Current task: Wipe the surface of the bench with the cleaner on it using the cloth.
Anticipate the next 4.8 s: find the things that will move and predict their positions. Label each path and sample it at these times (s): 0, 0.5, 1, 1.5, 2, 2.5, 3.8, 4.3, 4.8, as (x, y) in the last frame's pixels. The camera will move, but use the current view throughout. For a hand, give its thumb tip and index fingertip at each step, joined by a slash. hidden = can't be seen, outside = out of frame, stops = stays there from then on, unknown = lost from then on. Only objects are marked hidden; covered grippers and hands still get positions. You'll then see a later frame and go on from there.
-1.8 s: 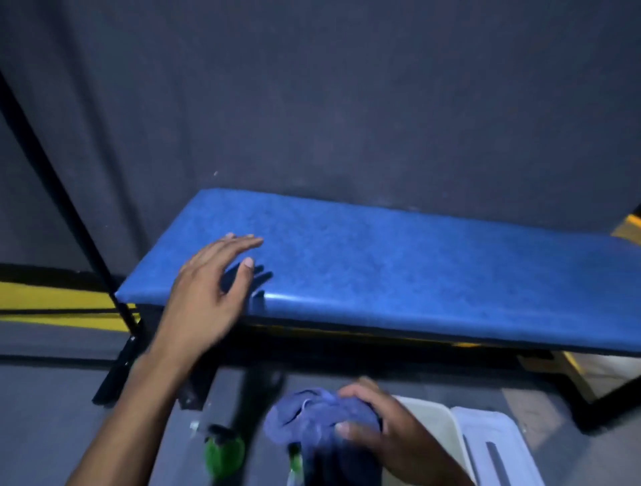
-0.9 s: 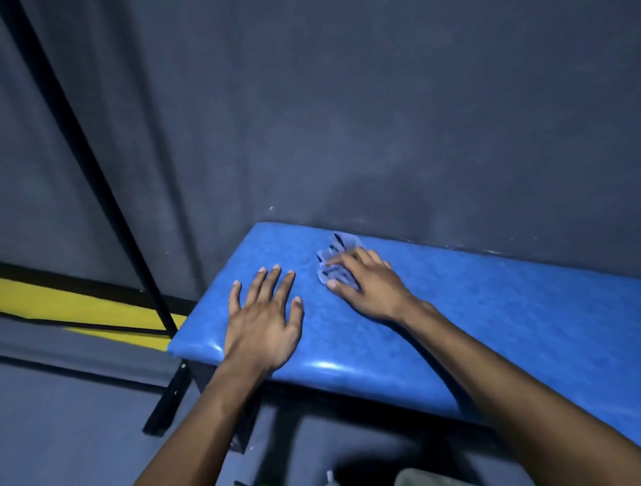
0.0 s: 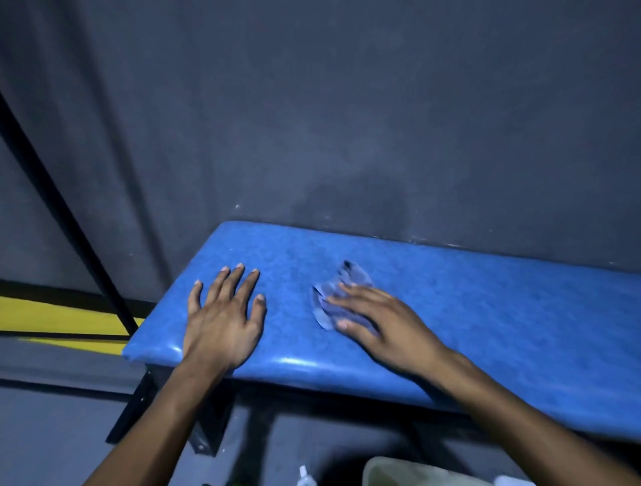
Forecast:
blue-purple cloth: (340, 297) (313, 260) (318, 255) (332, 272) (490, 321) (465, 304) (447, 310) (533, 280) (544, 301)
left hand: (258, 295)/(252, 267) (258, 294)/(253, 266) (249, 298)/(237, 263) (247, 295)/(240, 270) (262, 301)/(264, 280) (388, 299)/(383, 272) (398, 307)/(384, 275) (400, 308)/(394, 278) (398, 307)/(386, 277)
right hand: (347, 327)/(337, 302) (295, 270)/(299, 248) (293, 259)/(299, 241) (322, 271)/(322, 253) (504, 336)/(494, 313) (466, 318)/(454, 305) (458, 329)/(445, 308) (524, 284)/(512, 282) (514, 291)/(509, 295)

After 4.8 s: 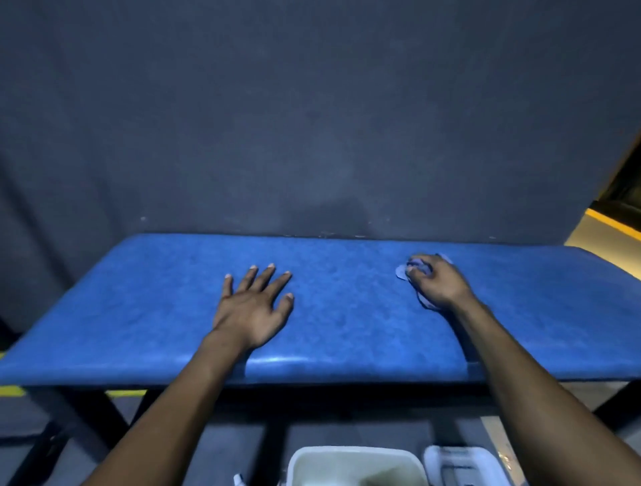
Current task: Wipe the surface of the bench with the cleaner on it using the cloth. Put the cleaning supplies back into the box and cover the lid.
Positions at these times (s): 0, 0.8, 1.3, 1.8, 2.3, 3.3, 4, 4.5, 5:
blue-purple cloth: (421, 275) (460, 262) (416, 322) (291, 284) (309, 245) (331, 312) (344, 485) outside outside
white and green tube: (239, 481) (239, 481) (239, 481) (239, 481) (239, 481) (239, 481) (239, 481) outside outside
left hand: (289, 295)/(283, 270) (267, 296)/(258, 268) (266, 296)/(258, 270) (243, 293)/(242, 269) (247, 293)/(243, 269) (246, 294)/(244, 272) outside/(244, 469) (188, 478)/(193, 443) outside/(186, 472)
right hand: (397, 269)/(395, 273) (446, 259)/(448, 271) (413, 332)/(399, 314) (286, 298)/(280, 279) (302, 250)/(302, 260) (321, 323)/(311, 301) outside/(327, 477) outside unknown

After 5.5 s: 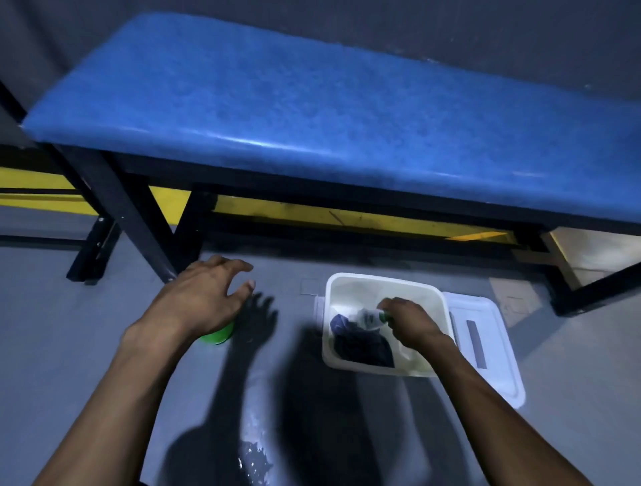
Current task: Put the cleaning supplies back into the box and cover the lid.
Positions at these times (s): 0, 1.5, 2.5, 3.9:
white and green tube: (371, 319) (397, 320) (397, 320) hidden
white box lid with handle: (482, 346) (482, 346) (490, 353) (387, 321)
left hand: (252, 280)/(251, 261) (325, 275)/(327, 259) (331, 288)/(334, 274) (330, 306)/(324, 307)
right hand: (397, 327)/(383, 312) (428, 296)/(432, 303) (485, 336)/(501, 345) (441, 312)/(438, 302)

